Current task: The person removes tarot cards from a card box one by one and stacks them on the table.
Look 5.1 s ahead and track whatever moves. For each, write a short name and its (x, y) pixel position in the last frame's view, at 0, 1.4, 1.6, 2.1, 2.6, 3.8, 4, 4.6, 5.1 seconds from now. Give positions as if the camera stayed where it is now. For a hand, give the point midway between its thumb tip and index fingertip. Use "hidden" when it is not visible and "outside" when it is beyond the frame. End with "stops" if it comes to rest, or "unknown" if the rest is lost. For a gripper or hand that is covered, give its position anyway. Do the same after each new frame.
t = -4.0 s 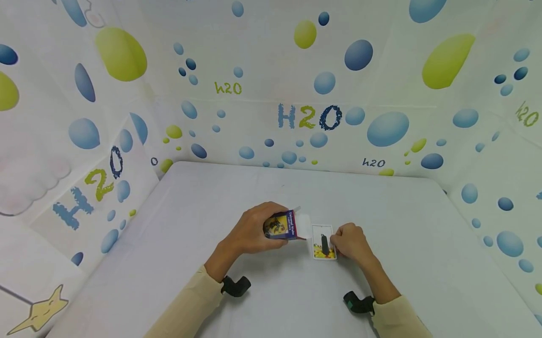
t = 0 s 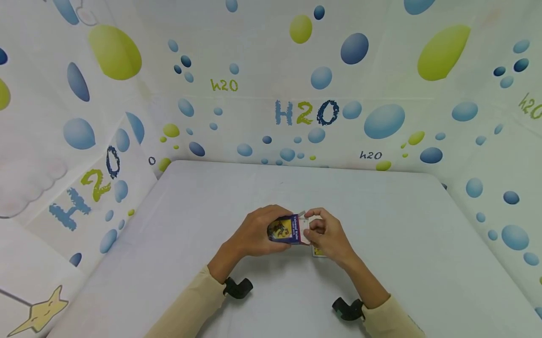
right hand: (298, 224) (305, 222) (307, 223) (309, 224) (311, 223) (307, 214) (306, 214) (307, 220) (313, 225)

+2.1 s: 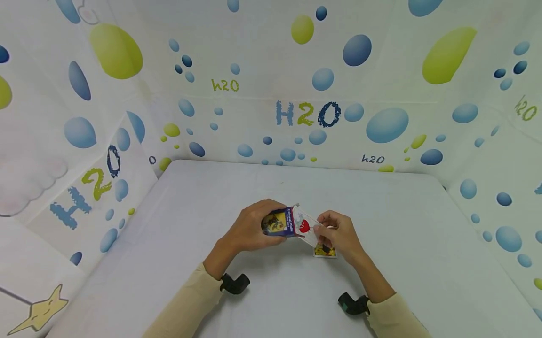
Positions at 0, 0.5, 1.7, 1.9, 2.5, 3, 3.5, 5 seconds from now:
tarot card with red heart and swords: (304, 226) (305, 223) (306, 225) (305, 226) (306, 230) (309, 231) (316, 229) (322, 236)
right hand: (309, 225) (311, 224) (306, 215) (305, 215) (306, 221) (313, 226) (321, 224) (327, 232)

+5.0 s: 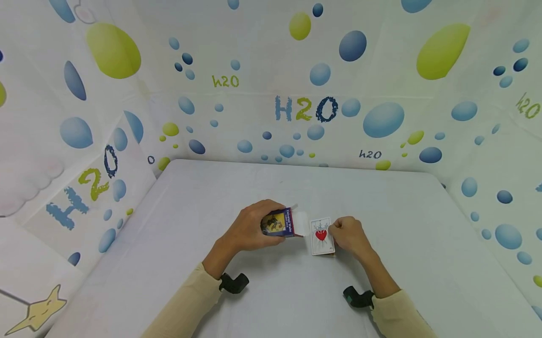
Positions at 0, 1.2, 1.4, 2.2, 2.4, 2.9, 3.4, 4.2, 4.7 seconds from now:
tarot card with red heart and swords: (321, 236) (323, 242) (324, 238) (321, 251) stops
right hand: (327, 231) (327, 238) (327, 237) (322, 217) (320, 216) (311, 212) (303, 215) (293, 223) (294, 226)

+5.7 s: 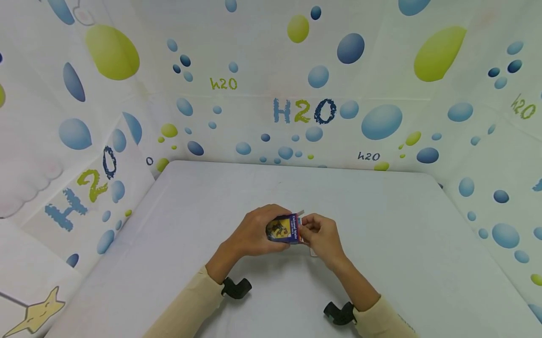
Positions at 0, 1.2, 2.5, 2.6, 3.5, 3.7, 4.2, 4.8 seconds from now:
tarot card with orange, yellow and blue picture: (301, 229) (302, 231) (304, 230) (304, 230) (307, 229) (307, 230) (309, 233) (312, 238)
right hand: (292, 226) (297, 219) (305, 221) (306, 221) (312, 222) (310, 223) (309, 223) (312, 229)

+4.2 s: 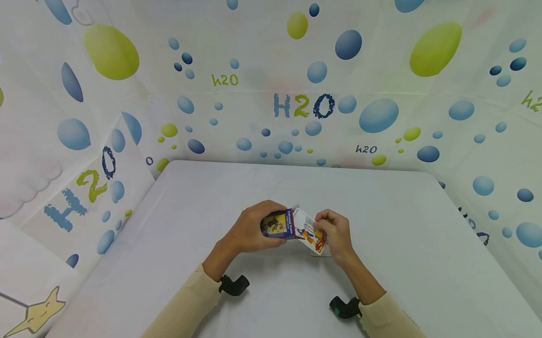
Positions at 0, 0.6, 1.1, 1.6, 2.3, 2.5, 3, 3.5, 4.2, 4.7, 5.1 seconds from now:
tarot card with orange, yellow and blue picture: (310, 232) (313, 237) (313, 239) (315, 238) (313, 239) (315, 241) (314, 234) (322, 225) (322, 232) stops
right hand: (309, 221) (312, 228) (314, 231) (314, 230) (315, 232) (315, 233) (314, 226) (325, 219) (326, 226) (324, 230) (324, 232)

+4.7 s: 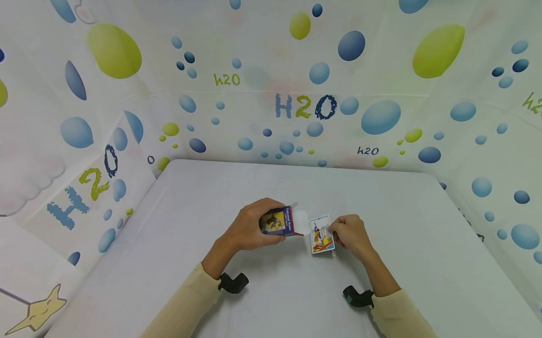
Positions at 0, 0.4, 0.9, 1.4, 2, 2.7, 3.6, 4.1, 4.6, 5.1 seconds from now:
tarot card with orange, yellow and blue picture: (322, 234) (322, 235) (321, 237) (323, 239) (314, 245) stops
right hand: (324, 229) (324, 232) (325, 237) (325, 238) (324, 228) (311, 218) (295, 226) (294, 227) (296, 225) (295, 218)

